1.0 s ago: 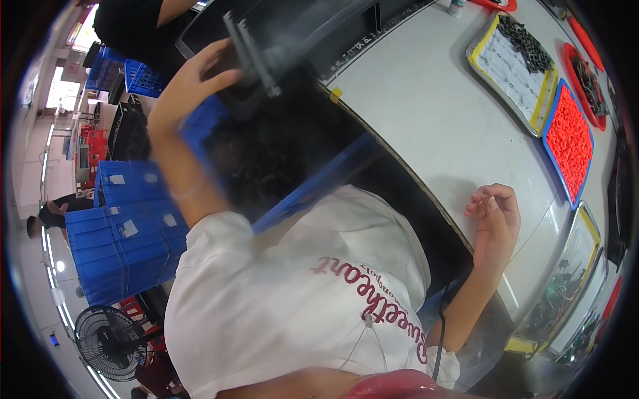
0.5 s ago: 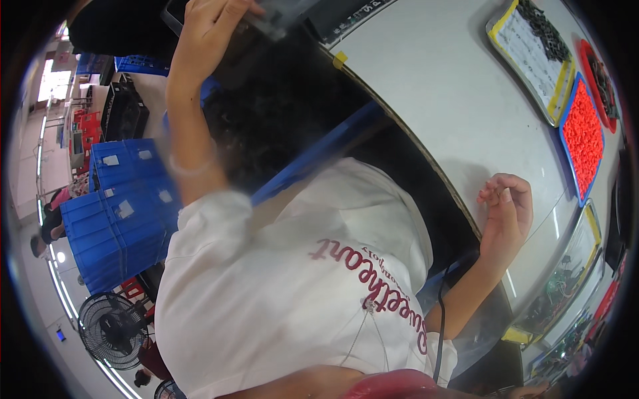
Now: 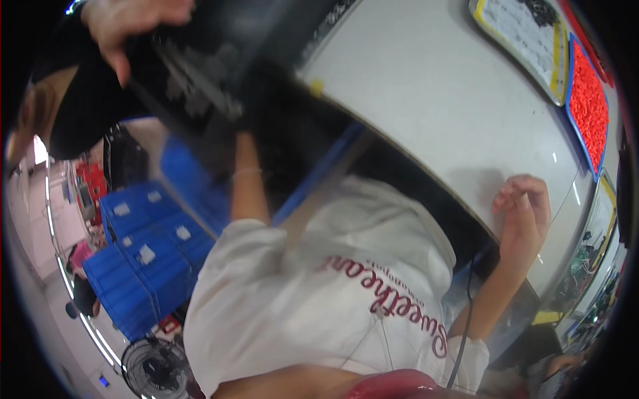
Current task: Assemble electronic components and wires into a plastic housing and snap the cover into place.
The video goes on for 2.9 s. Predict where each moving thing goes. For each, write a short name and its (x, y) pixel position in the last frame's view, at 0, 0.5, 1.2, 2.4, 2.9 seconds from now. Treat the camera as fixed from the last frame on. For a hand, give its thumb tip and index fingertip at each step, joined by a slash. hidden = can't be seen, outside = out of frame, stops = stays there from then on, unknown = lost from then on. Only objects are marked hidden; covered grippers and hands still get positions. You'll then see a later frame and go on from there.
left hand: (233, 72)/(224, 64) (295, 90)/(282, 76) (314, 182)/(314, 141) outside (550, 26)/(554, 24)
right hand: (524, 198)/(517, 184) (524, 202)/(518, 194) (507, 197)/(504, 189) (550, 223)/(563, 203) (591, 118)/(595, 107)

